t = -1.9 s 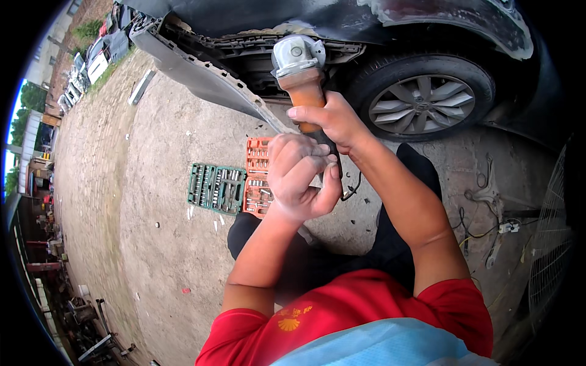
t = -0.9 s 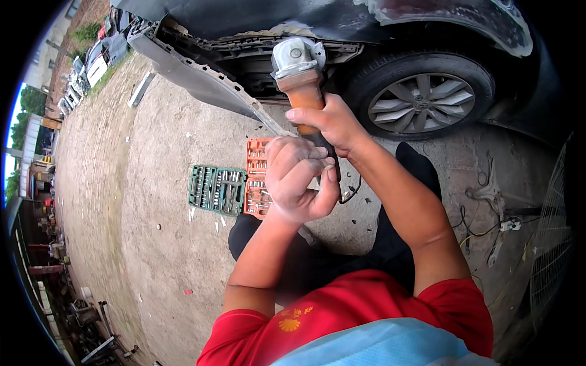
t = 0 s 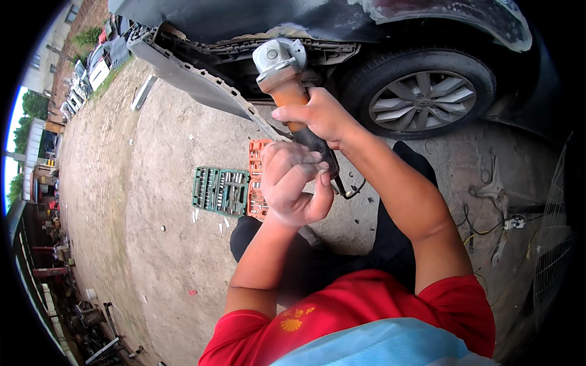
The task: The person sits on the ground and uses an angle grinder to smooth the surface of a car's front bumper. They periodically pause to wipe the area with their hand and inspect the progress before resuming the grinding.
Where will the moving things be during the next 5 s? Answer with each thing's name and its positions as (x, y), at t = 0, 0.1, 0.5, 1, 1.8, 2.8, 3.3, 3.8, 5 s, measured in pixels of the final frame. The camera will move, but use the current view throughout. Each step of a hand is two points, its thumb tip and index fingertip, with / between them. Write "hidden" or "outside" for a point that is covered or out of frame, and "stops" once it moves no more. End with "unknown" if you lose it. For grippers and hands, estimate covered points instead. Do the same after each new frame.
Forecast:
orange and silver angle grinder: (289, 94) (294, 95) (311, 99) (301, 97) (306, 98) (289, 92) stops
right hand: (274, 113)/(284, 112) (278, 115)/(286, 112) (294, 117)/(300, 114) (286, 116)/(295, 117) (288, 116)/(299, 120) (275, 113)/(282, 110) (275, 113)/(280, 109) (277, 114)/(282, 110) (276, 115)/(285, 108)

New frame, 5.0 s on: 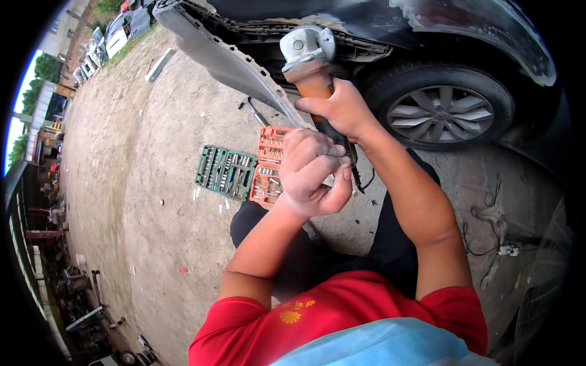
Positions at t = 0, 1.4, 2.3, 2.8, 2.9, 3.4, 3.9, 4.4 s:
orange and silver angle grinder: (314, 85) (322, 80) (322, 84) (315, 76) (320, 78) (327, 72) (324, 63) (339, 70)
dark gray car bumper: (231, 66) (227, 81) (228, 81) (222, 82) (220, 82) (224, 88) (227, 95) (233, 96)
left hand: (344, 165)/(343, 164) (354, 159)/(353, 154) (354, 160)/(352, 156) (356, 162)/(351, 156) (356, 160)/(352, 156) (362, 161)/(351, 163) (366, 157)/(351, 162) (367, 158)/(351, 163)
right hand: (299, 103)/(308, 98) (306, 98)/(333, 86) (303, 98)/(329, 90) (299, 92)/(326, 82) (302, 92)/(329, 82) (308, 86)/(332, 79) (311, 87)/(336, 79) (315, 86)/(340, 79)

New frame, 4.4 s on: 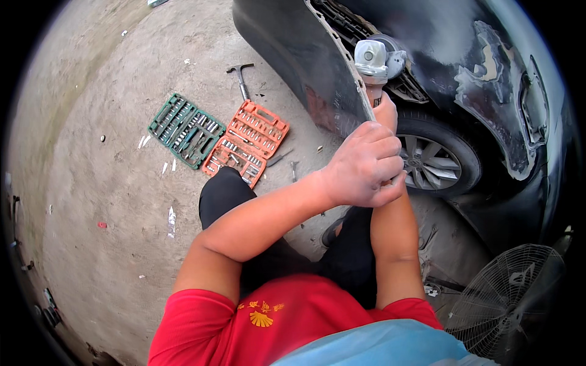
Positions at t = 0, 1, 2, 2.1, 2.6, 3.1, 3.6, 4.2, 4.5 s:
orange and silver angle grinder: (374, 89) (367, 93) (463, 155) (463, 157) (410, 142) (395, 121) (387, 109) (376, 90) (383, 99)
dark gray car bumper: (299, 55) (305, 50) (355, 42) (356, 43) (345, 41) (319, 49) (312, 60) (308, 63) (308, 65)
left hand: (396, 174)/(385, 172) (385, 176)/(382, 174) (404, 148)/(410, 146) (406, 147)/(411, 144) (390, 153)/(392, 152) (398, 163)/(402, 160) (403, 166)/(402, 164) (400, 170)/(397, 167) (402, 171)/(398, 168)
right hand: (349, 90)/(366, 96) (351, 105)/(349, 90) (450, 169)/(446, 129) (452, 173)/(448, 131) (397, 149)/(401, 131) (376, 126)/(390, 121) (365, 116)/(379, 117) (354, 95)/(368, 96) (359, 100)/(371, 105)

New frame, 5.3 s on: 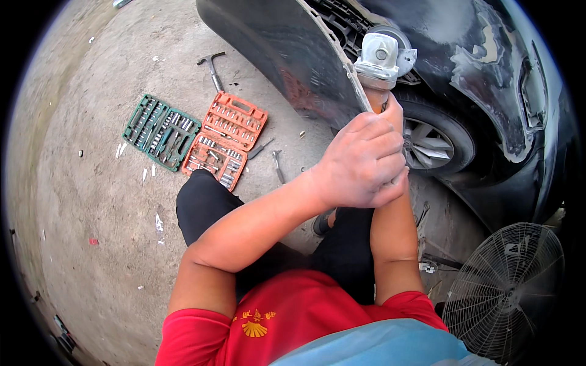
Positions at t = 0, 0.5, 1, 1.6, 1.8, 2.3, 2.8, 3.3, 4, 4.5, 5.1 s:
orange and silver angle grinder: (375, 91) (362, 74) (369, 79) (362, 70) (362, 69) (363, 70) (364, 75) (365, 80) (371, 88) (374, 94) (380, 104)
dark gray car bumper: (279, 57) (288, 53) (285, 55) (283, 57) (282, 57) (285, 57) (286, 58) (289, 56) (293, 58) (295, 61) (298, 62)
right hand: (354, 91)/(363, 95) (338, 78)/(354, 80) (343, 80)/(356, 80) (338, 69)/(349, 73) (340, 66)/(350, 72) (337, 73)/(353, 74) (338, 77)/(352, 80) (341, 84)/(355, 86) (346, 91)/(360, 90) (351, 100)/(365, 96) (362, 111)/(371, 105)

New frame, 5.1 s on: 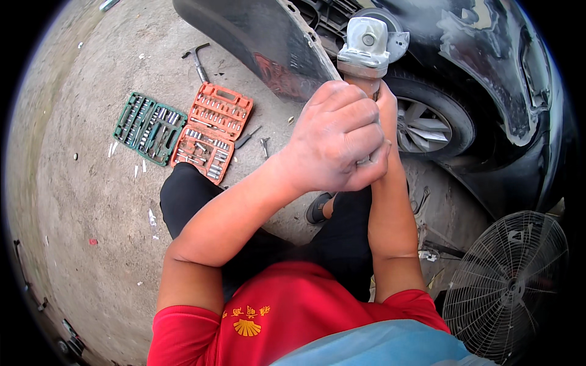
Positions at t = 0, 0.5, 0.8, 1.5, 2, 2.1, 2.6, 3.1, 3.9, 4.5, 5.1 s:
orange and silver angle grinder: (362, 81) (370, 91) (374, 96) (365, 88) (358, 82) (357, 81) (352, 79) (345, 79) (347, 80) (355, 87) (344, 79)
dark gray car bumper: (253, 40) (257, 39) (262, 39) (260, 40) (258, 40) (259, 39) (258, 35) (257, 29) (267, 7) (270, 3) (272, 1)
right hand: (340, 88)/(353, 82) (344, 100)/(359, 90) (350, 105)/(363, 95) (340, 100)/(353, 92) (338, 97)/(345, 87) (336, 96)/(343, 86) (330, 92)/(336, 82) (327, 92)/(328, 85) (328, 92)/(327, 84) (340, 99)/(336, 89) (328, 90)/(327, 82)

